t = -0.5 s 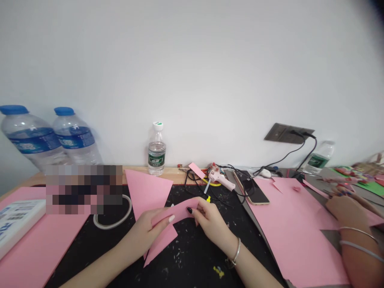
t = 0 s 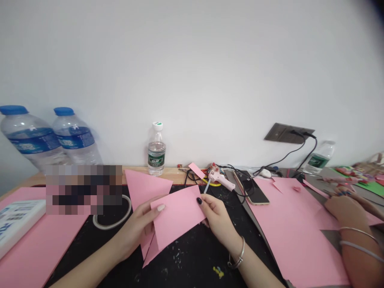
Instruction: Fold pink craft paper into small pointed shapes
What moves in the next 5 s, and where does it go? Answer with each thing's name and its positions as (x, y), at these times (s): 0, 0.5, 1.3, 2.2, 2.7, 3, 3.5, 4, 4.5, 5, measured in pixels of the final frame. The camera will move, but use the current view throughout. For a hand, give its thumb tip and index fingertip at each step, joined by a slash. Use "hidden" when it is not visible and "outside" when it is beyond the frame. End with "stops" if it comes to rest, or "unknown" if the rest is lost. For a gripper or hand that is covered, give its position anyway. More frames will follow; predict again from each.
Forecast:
small pink paper rectangle: (177, 216) (171, 239) (175, 241) (177, 238) (178, 236) (180, 237) (180, 239) (180, 240) (181, 237) (179, 233)
right hand: (197, 200)/(191, 206) (187, 211)/(184, 210) (188, 212)/(185, 213) (190, 210)/(183, 207) (190, 207)/(184, 206) (190, 207)/(185, 207) (190, 209)/(184, 207) (190, 209)/(184, 208) (191, 209)/(185, 207) (188, 210)/(186, 215)

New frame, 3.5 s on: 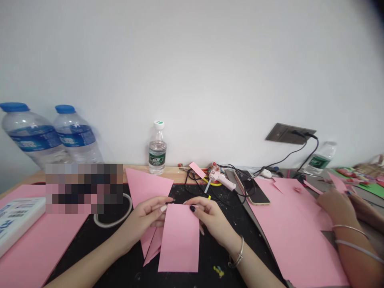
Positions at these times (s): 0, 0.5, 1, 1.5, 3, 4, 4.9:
small pink paper rectangle: (181, 238) (180, 239) (181, 236) (179, 232) (198, 206) (188, 235) (182, 242)
left hand: (169, 205)/(173, 200) (169, 205)/(173, 204) (170, 205)/(175, 198) (174, 212)/(181, 204) (149, 211)/(166, 192) (172, 235)/(180, 230) (166, 228)/(173, 216)
right hand: (191, 208)/(185, 206) (191, 209)/(184, 207) (191, 208)/(185, 206) (189, 209)/(187, 215) (205, 190)/(202, 190) (191, 211)/(184, 214) (187, 233)/(169, 219)

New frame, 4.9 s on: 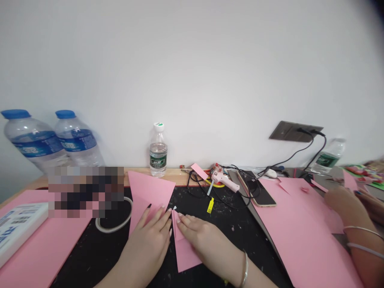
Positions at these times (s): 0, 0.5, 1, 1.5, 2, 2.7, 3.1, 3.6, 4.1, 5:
right hand: (191, 238)/(172, 224) (186, 241)/(173, 228) (185, 243)/(173, 228) (185, 244)/(173, 230) (185, 243)/(173, 230) (186, 247)/(172, 230) (186, 245)/(173, 229) (185, 245)/(172, 230) (186, 246)/(172, 230) (188, 248)/(173, 230)

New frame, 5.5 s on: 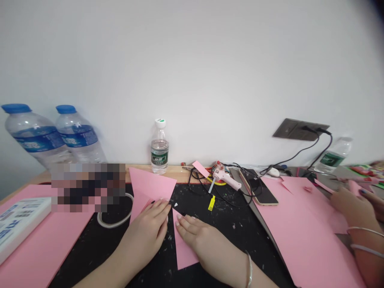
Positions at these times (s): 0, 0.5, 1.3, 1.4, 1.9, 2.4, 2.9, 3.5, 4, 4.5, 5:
left hand: (164, 220)/(173, 206) (165, 222)/(175, 210) (165, 224)/(176, 209) (166, 224)/(176, 210) (172, 226)/(180, 218) (171, 230)/(180, 222) (169, 231)/(180, 220) (168, 235)/(181, 220) (166, 230)/(181, 221) stops

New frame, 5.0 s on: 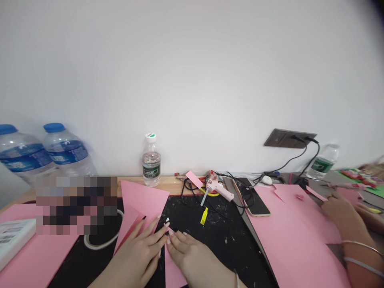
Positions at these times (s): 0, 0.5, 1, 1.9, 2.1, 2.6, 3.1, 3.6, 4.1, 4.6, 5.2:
small pink paper rectangle: (173, 269) (173, 268) (173, 271) (172, 260) (176, 260) (181, 263) (178, 257) (175, 258) (173, 233) (171, 235) (172, 239)
left hand: (155, 249)/(174, 237) (162, 270)/(174, 237) (163, 269)/(175, 238) (164, 268)/(174, 232) (165, 269)/(175, 233) (166, 268)/(174, 233) (164, 240)/(167, 228) (160, 228)/(152, 252) (167, 242)/(169, 226) (165, 240)/(169, 226) (166, 243)/(170, 227)
right hand: (173, 259)/(167, 243) (172, 259)/(166, 243) (172, 259)/(166, 244) (177, 272)/(172, 236) (188, 270)/(182, 244) (180, 249)/(187, 241) (183, 237)/(182, 245) (184, 234)/(193, 242) (188, 228)/(183, 224) (180, 240)/(177, 229) (182, 240)/(181, 232)

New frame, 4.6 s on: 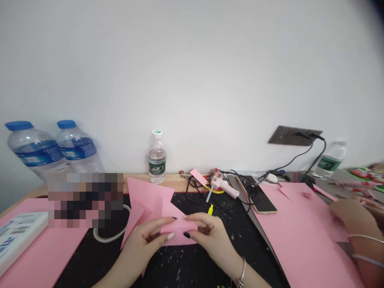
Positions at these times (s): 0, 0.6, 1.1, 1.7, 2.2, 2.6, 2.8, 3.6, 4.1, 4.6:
small pink paper rectangle: (178, 229) (179, 233) (178, 240) (177, 244) (175, 251) (173, 257) (173, 258) (172, 262) (172, 262) (180, 238)
left hand: (173, 234)/(175, 221) (173, 237)/(177, 222) (175, 238)/(181, 236) (176, 236)/(178, 239) (177, 236)/(170, 251) (179, 239)/(176, 257) (179, 239)/(175, 257) (179, 244)/(171, 260) (176, 241)/(176, 256) (168, 220)/(170, 221)
right hand: (187, 234)/(184, 223) (189, 234)/(188, 226) (189, 229)/(189, 230) (187, 226)/(191, 236) (183, 232)/(190, 238) (180, 239)/(187, 243) (181, 236)/(188, 242) (183, 241)/(187, 249) (184, 239)/(188, 248) (190, 221)/(195, 230)

